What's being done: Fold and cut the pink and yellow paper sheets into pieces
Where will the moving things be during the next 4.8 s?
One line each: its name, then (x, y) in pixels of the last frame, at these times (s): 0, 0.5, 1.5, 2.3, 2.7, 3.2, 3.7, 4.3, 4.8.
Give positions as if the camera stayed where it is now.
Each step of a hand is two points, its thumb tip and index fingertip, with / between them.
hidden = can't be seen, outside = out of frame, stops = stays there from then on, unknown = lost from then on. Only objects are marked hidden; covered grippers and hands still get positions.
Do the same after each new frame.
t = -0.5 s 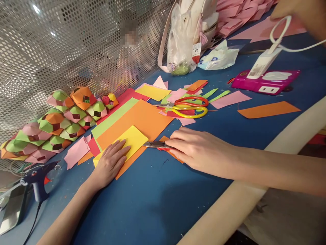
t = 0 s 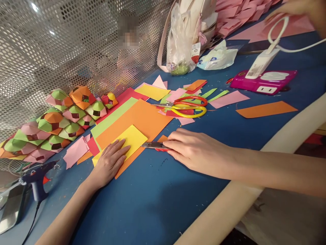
red and black utility knife: (162, 146) (164, 144) (158, 149) (152, 155) (150, 157) (146, 160) (146, 164) (146, 169) (142, 174)
right hand: (170, 149)/(168, 150) (168, 147)/(168, 147) (167, 152)/(162, 152) (161, 157)/(155, 158) (159, 160)/(152, 160) (156, 161)/(150, 162) (153, 164)/(147, 165) (153, 170)/(145, 169) (150, 175)/(142, 175)

